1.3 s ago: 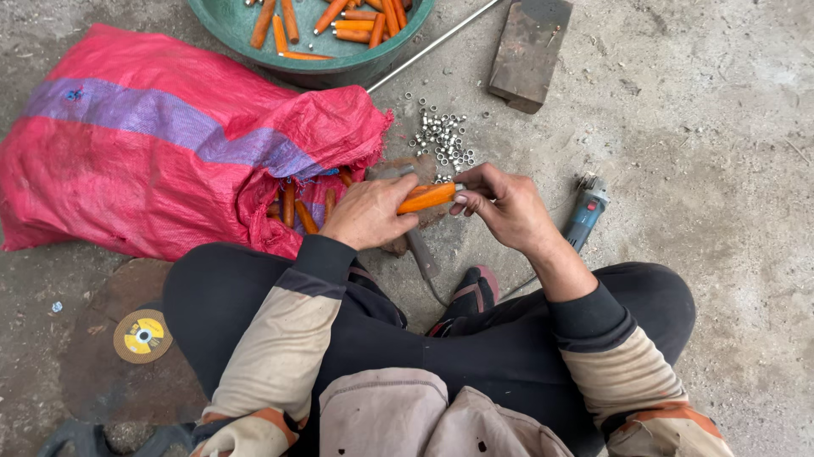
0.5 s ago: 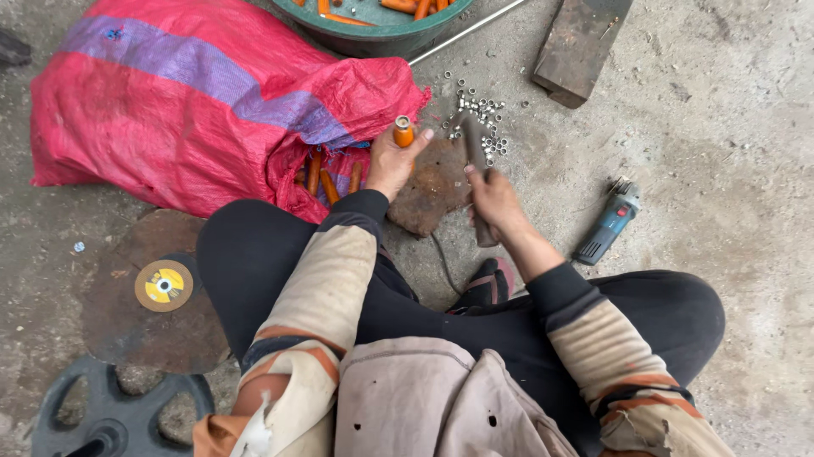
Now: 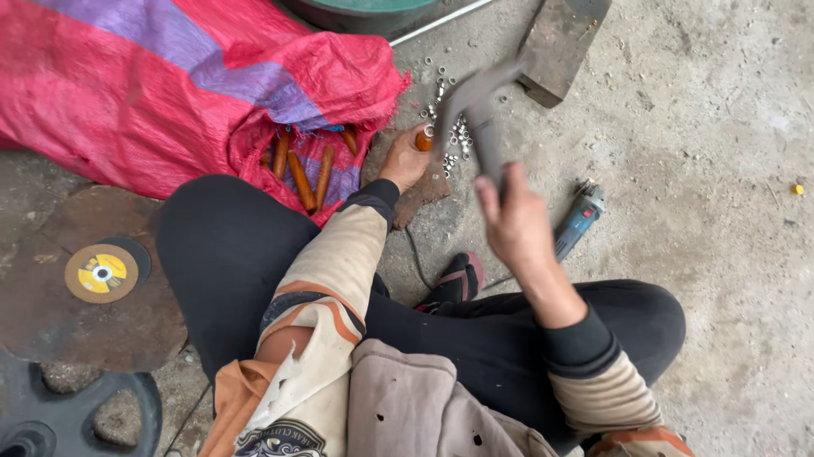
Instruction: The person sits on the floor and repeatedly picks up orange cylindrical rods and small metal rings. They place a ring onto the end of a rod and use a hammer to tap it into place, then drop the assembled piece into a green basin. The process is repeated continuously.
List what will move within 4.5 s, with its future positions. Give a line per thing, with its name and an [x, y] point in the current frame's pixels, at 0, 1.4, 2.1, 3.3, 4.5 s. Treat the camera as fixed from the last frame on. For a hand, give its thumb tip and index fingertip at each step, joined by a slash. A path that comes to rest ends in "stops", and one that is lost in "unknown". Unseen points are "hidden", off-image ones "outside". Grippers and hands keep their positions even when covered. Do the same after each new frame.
claw hammer: [488, 150] [488, 159] [525, 163] [481, 162] [454, 183]
small metal ring: [429, 131] hidden [440, 101] hidden hidden
left hand: [442, 149]/[439, 133] [445, 150]/[439, 136] [452, 126]/[440, 116] [445, 147]/[442, 144] [434, 151]/[436, 138]
right hand: [473, 184]/[494, 178] [470, 183]/[493, 188] [503, 160]/[510, 179] [464, 184]/[488, 189] [445, 192]/[471, 196]

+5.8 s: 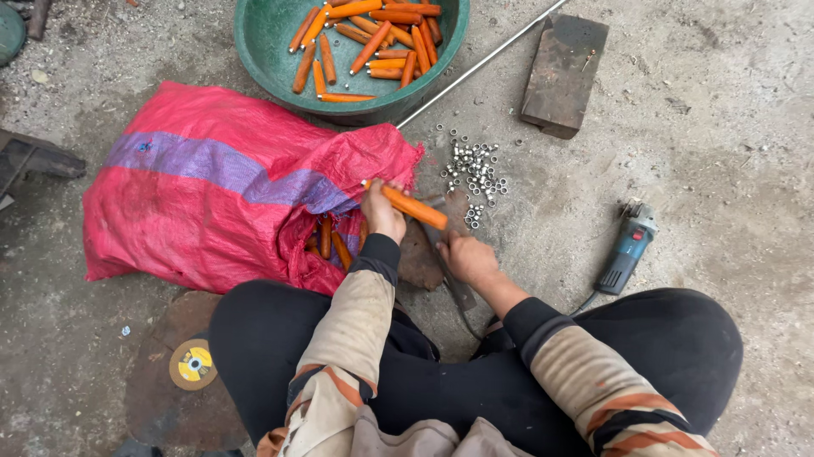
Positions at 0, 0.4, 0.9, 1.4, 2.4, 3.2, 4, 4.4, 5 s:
claw hammer: [440, 251] [436, 270] [436, 270] [436, 270] [436, 270] [436, 270] [436, 270] [453, 235] [433, 234]
orange wooden rod: [407, 206] [370, 130] [358, 38] hidden hidden hidden hidden hidden hidden
orange wooden rod: hidden hidden hidden hidden [403, 221] [422, 250] [378, 202] [368, 201] [393, 199]
small metal ring: [366, 184] [322, 133] hidden hidden hidden hidden hidden hidden hidden
small metal ring: hidden hidden hidden hidden [441, 182] [452, 239] [379, 182] [363, 193] [392, 193]
left hand: [375, 173]/[375, 170] [333, 121]/[336, 118] [393, 234]/[385, 252] [370, 255]/[361, 256] [407, 234]/[397, 217] [425, 269]/[417, 240] [398, 199]/[392, 192] [388, 191]/[379, 206] [416, 202]/[411, 187]
right hand: [439, 245]/[454, 242] [465, 216]/[475, 219] [486, 202]/[495, 203] [486, 203]/[492, 194] [449, 185]/[447, 176] [460, 248]/[449, 230] [424, 235]/[439, 216] [440, 242]/[449, 240] [420, 250]/[440, 235]

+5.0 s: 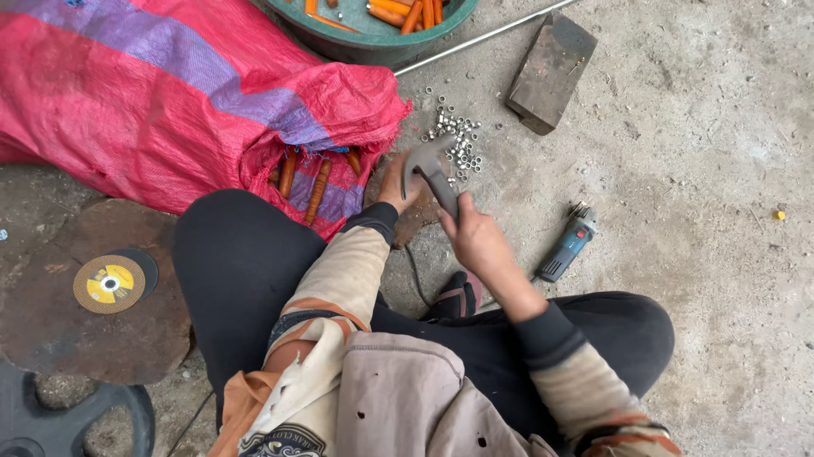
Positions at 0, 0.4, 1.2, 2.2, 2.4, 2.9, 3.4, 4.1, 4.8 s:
claw hammer: [448, 199] [473, 170] [456, 194] [450, 196] [459, 186] [454, 194] [449, 199] [510, 193] [475, 195]
orange wooden rod: [404, 156] [416, 160] hidden hidden [427, 164] [424, 166] [420, 169] [428, 175] [414, 176]
left hand: [428, 166]/[426, 149] [433, 167]/[430, 159] [428, 167]/[413, 149] [438, 172]/[432, 149] [438, 170]/[428, 159] [433, 171]/[425, 142] [429, 173]/[427, 151] [443, 150]/[447, 137] [439, 180]/[431, 182]
right hand: [439, 210]/[460, 200] [460, 197]/[480, 192] [447, 203]/[466, 204] [437, 202]/[462, 201] [451, 197]/[469, 201] [443, 200]/[459, 203] [436, 201]/[458, 203] [502, 190]/[505, 206] [463, 214]/[485, 216]

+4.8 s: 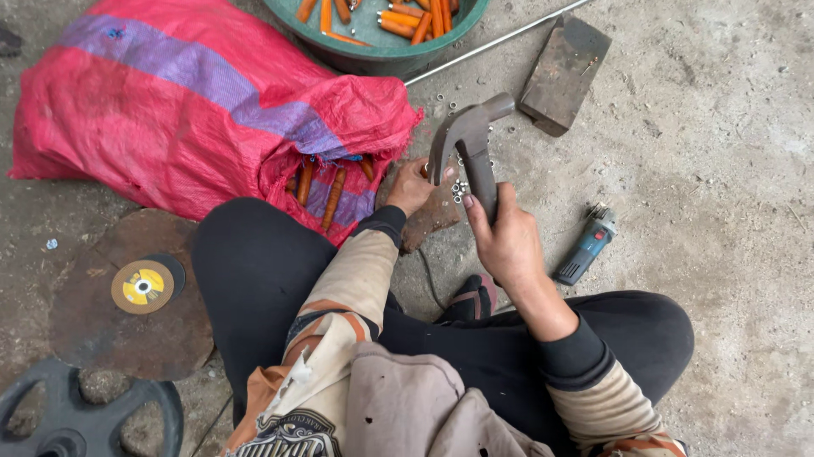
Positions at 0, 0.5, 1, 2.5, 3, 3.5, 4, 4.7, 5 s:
claw hammer: [482, 184] [470, 185] [477, 188] [430, 235] [427, 247] [422, 267] stops
orange wooden rod: [426, 171] [425, 172] [424, 174] [443, 171] [394, 163] outside hidden hidden hidden
orange wooden rod: hidden hidden hidden hidden hidden hidden hidden [349, 207] [368, 195]
small metal ring: hidden hidden [426, 167] [451, 117] [354, 145] [396, 21] hidden hidden hidden
left hand: [450, 173]/[442, 176] [441, 177]/[441, 172] [445, 177]/[439, 167] [470, 148]/[460, 111] [372, 139]/[374, 141] [392, 175]/[390, 189] [332, 207]/[305, 199] [355, 208]/[352, 222] [366, 188]/[373, 198]
right hand: [469, 202]/[492, 204] [457, 204]/[479, 209] [466, 195]/[485, 201] [426, 237]/[444, 230] [440, 223]/[453, 222] [458, 211]/[468, 213] [481, 199]/[487, 200] [476, 199]/[483, 190] [473, 210]/[480, 199]

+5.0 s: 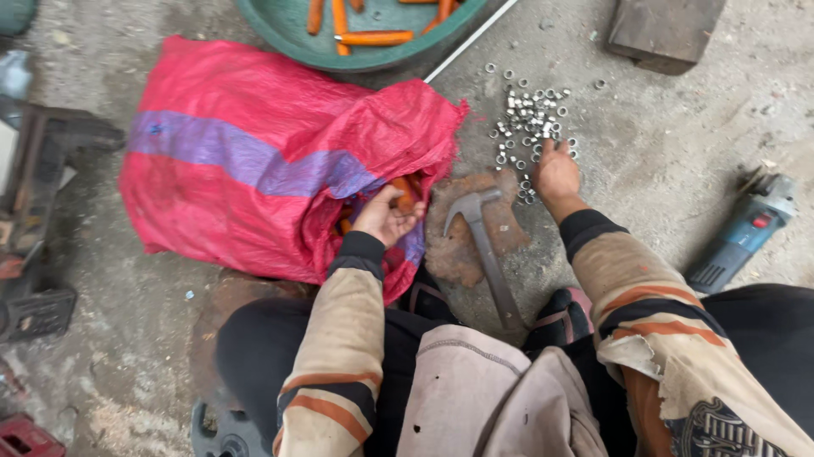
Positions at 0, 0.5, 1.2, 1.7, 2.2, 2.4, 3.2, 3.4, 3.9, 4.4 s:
claw hammer: [488, 256] [488, 256] [488, 256] [488, 256] [488, 256] [488, 256] [488, 256] [488, 256] [505, 218] [546, 218]
orange wooden rod: [403, 197] [402, 223] [480, 287] [470, 301] [476, 313] [479, 312] [453, 287] [444, 269] [410, 219] [447, 190]
small metal ring: hidden [568, 124] [511, 283] [539, 291] [532, 329] [534, 325] [481, 247] [457, 235] [389, 178] [451, 172]
left hand: [398, 191]/[410, 198] [423, 247]/[426, 222] [509, 316]/[506, 272] [482, 328]/[468, 295] [473, 339]/[461, 301] [473, 338]/[459, 303] [479, 305]/[482, 259] [472, 279]/[474, 254] [433, 202]/[421, 196] [471, 188]/[454, 182]
right hand: [541, 166]/[549, 148] [568, 123]/[565, 132] [537, 288]/[525, 270] [543, 312]/[551, 276] [537, 343]/[535, 320] [537, 337]/[536, 315] [528, 306]/[524, 249] [494, 242]/[501, 220] [490, 244]/[498, 233] [516, 290]/[539, 261]

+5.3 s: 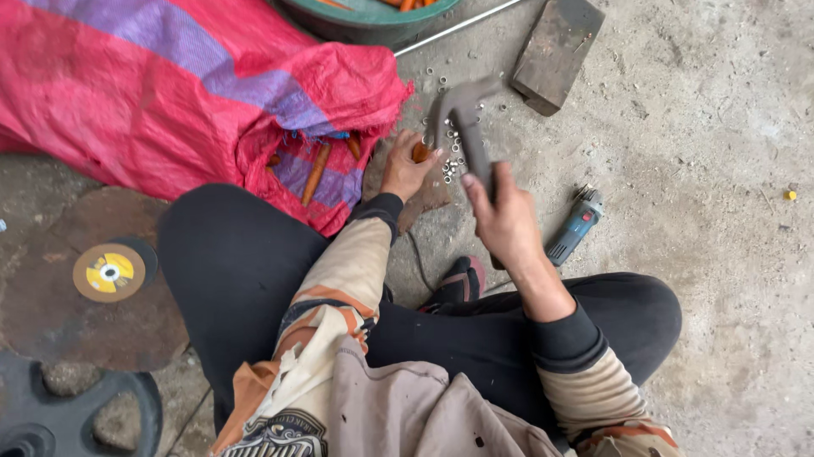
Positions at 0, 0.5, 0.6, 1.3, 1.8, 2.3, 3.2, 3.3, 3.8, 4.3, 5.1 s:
claw hammer: [477, 159] [473, 171] [488, 163] [460, 189] [507, 161] [487, 170] [526, 181] [515, 183] [495, 163] [490, 167] [459, 205]
orange wooden rod: [420, 152] [418, 157] [419, 158] [419, 164] [418, 155] [416, 159] [432, 151] [428, 141] hidden hidden [438, 157]
small metal ring: hidden hidden hidden hidden [422, 146] [427, 138] [439, 121] [431, 128] hidden hidden [447, 108]
left hand: [437, 153]/[427, 140] [435, 157]/[427, 148] [433, 159]/[429, 147] [431, 163]/[427, 140] [428, 162]/[423, 151] [431, 160]/[424, 148] [449, 137]/[442, 124] [447, 148]/[436, 130] [446, 150]/[437, 138] [445, 154]/[439, 139] [465, 129]/[452, 118]
right hand: [471, 186]/[485, 187] [463, 195]/[480, 196] [466, 187]/[489, 188] [441, 202]/[467, 196] [477, 191]/[493, 196] [459, 193]/[483, 195] [490, 175]/[497, 193] [479, 181]/[491, 196] [466, 188]/[492, 191] [466, 185]/[488, 194] [435, 203]/[450, 212]

